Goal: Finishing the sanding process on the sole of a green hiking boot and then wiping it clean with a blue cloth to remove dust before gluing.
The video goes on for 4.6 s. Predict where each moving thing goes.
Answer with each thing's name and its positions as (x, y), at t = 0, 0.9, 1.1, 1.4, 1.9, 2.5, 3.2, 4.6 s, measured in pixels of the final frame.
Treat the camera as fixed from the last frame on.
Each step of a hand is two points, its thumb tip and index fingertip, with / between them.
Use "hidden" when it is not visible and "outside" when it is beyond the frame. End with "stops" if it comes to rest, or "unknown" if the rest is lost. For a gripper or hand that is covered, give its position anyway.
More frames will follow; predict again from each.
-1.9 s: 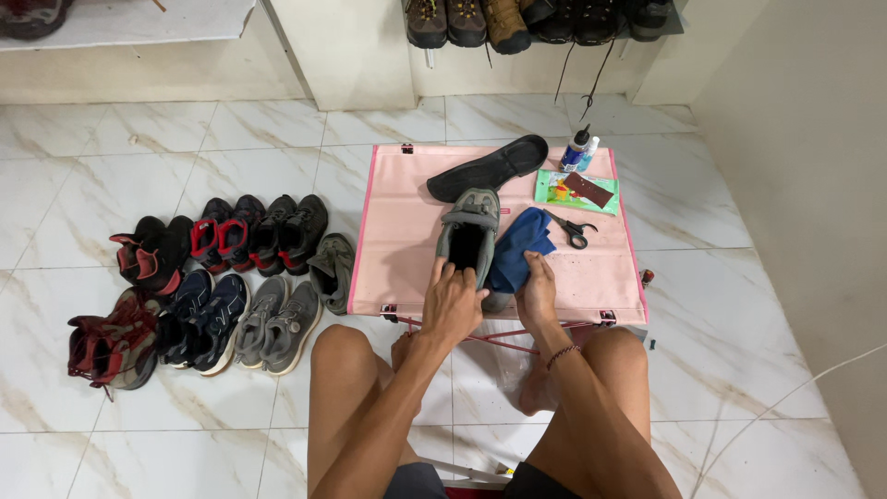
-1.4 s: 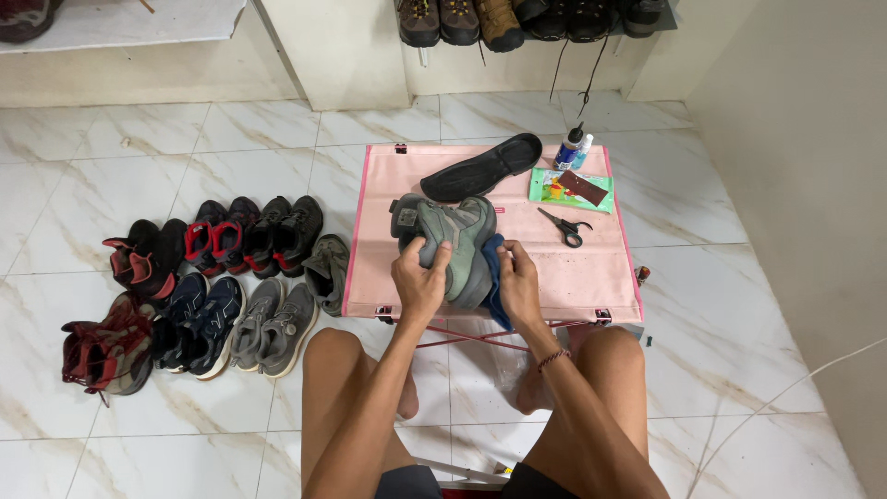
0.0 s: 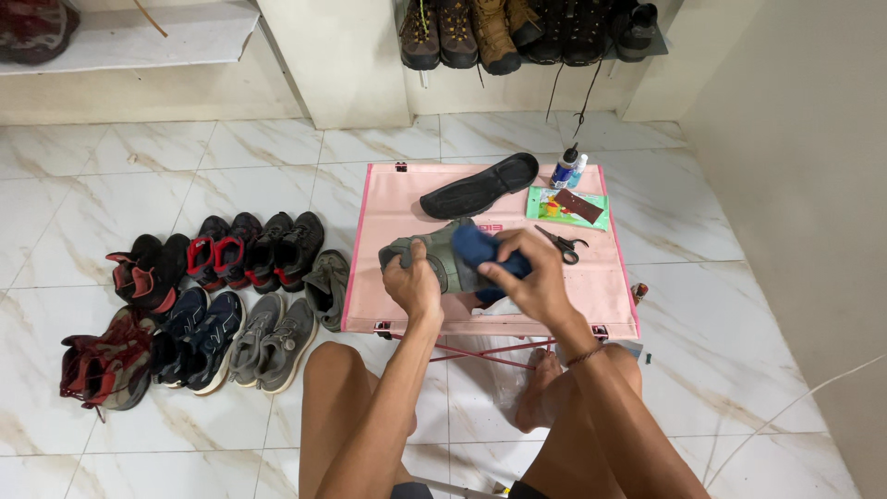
blue cloth: (485, 258) (489, 285) (482, 270) (485, 281) (491, 282) (490, 276) (491, 273) (493, 284)
left hand: (418, 245)/(424, 260) (400, 257)/(410, 274) (404, 260)/(413, 276) (401, 260)/(411, 277) (398, 263)/(407, 277) (396, 269)/(405, 286) (395, 270)/(403, 284) (405, 278)/(407, 292)
right hand: (479, 265)/(497, 258) (493, 280)/(479, 268) (480, 258)/(470, 235) (491, 272)/(482, 260) (494, 255)/(488, 243) (485, 236)/(480, 218) (477, 261)/(459, 248) (488, 240)/(471, 240)

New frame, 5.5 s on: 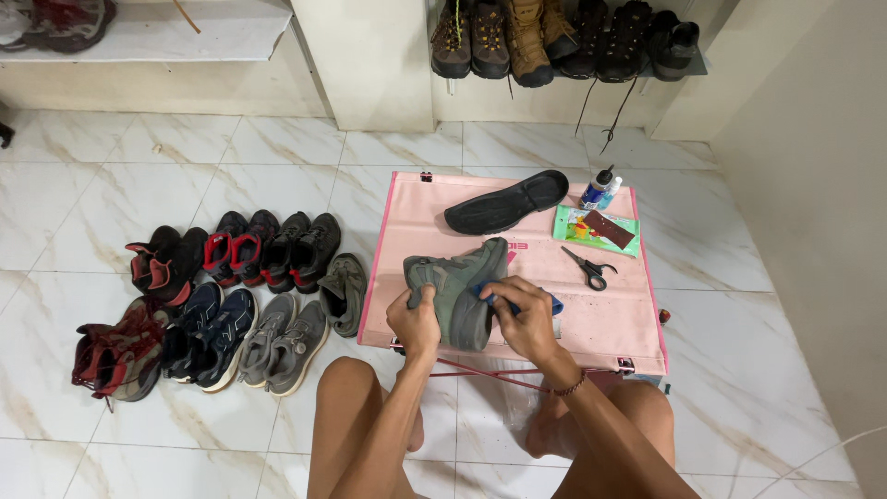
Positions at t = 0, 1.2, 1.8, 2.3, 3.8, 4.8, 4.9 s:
left hand: (428, 287)/(430, 307) (427, 278)/(422, 296) (483, 316)/(459, 273) (471, 319)/(459, 278) (464, 327)/(458, 279) (474, 323)/(461, 274) (473, 320)/(459, 272)
right hand: (495, 297)/(479, 296) (499, 277)/(499, 272) (500, 270)/(504, 268) (499, 282)/(507, 288) (476, 289)/(479, 292) (513, 260)/(512, 244) (504, 275)/(504, 260)

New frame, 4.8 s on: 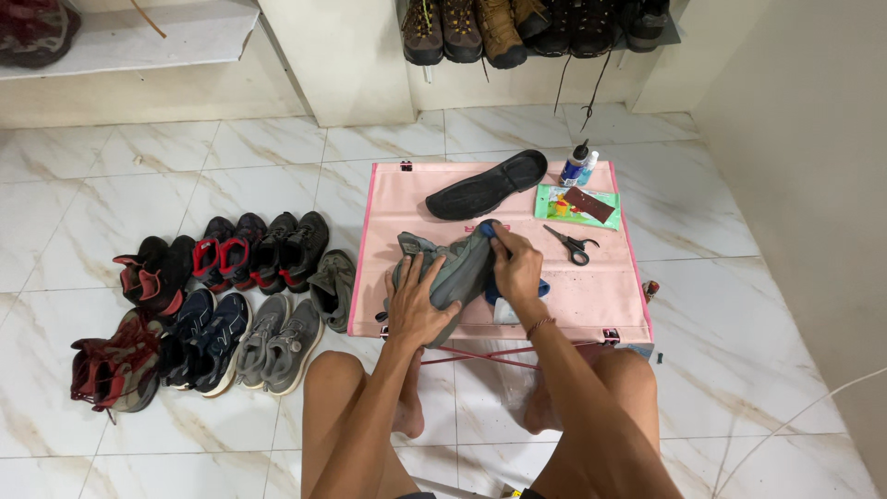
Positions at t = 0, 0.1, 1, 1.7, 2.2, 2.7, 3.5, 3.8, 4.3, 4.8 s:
blue cloth: (502, 279) (517, 280) (503, 283) (508, 271) (505, 274) (496, 277) (516, 266) (503, 284) (507, 281) (509, 273)
right hand: (493, 240)/(492, 224) (485, 256)/(484, 241) (504, 271)/(494, 265) (533, 232)/(530, 218) (528, 245)/(526, 236) (502, 257)/(495, 249) (538, 222)/(533, 213) (507, 255)/(498, 245) (494, 228)/(496, 218) (527, 229)/(523, 211)

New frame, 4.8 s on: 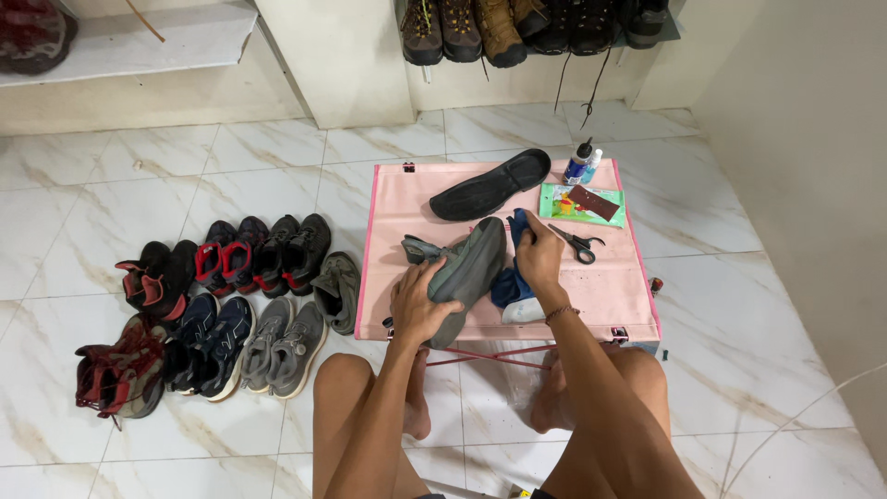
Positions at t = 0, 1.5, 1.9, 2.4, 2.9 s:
blue cloth: (513, 274) (509, 288) (501, 287) (509, 277) (507, 255)
right hand: (529, 230)/(525, 212) (501, 239)/(494, 221) (507, 267)/(498, 258) (479, 289)/(462, 275) (505, 262)/(506, 218)

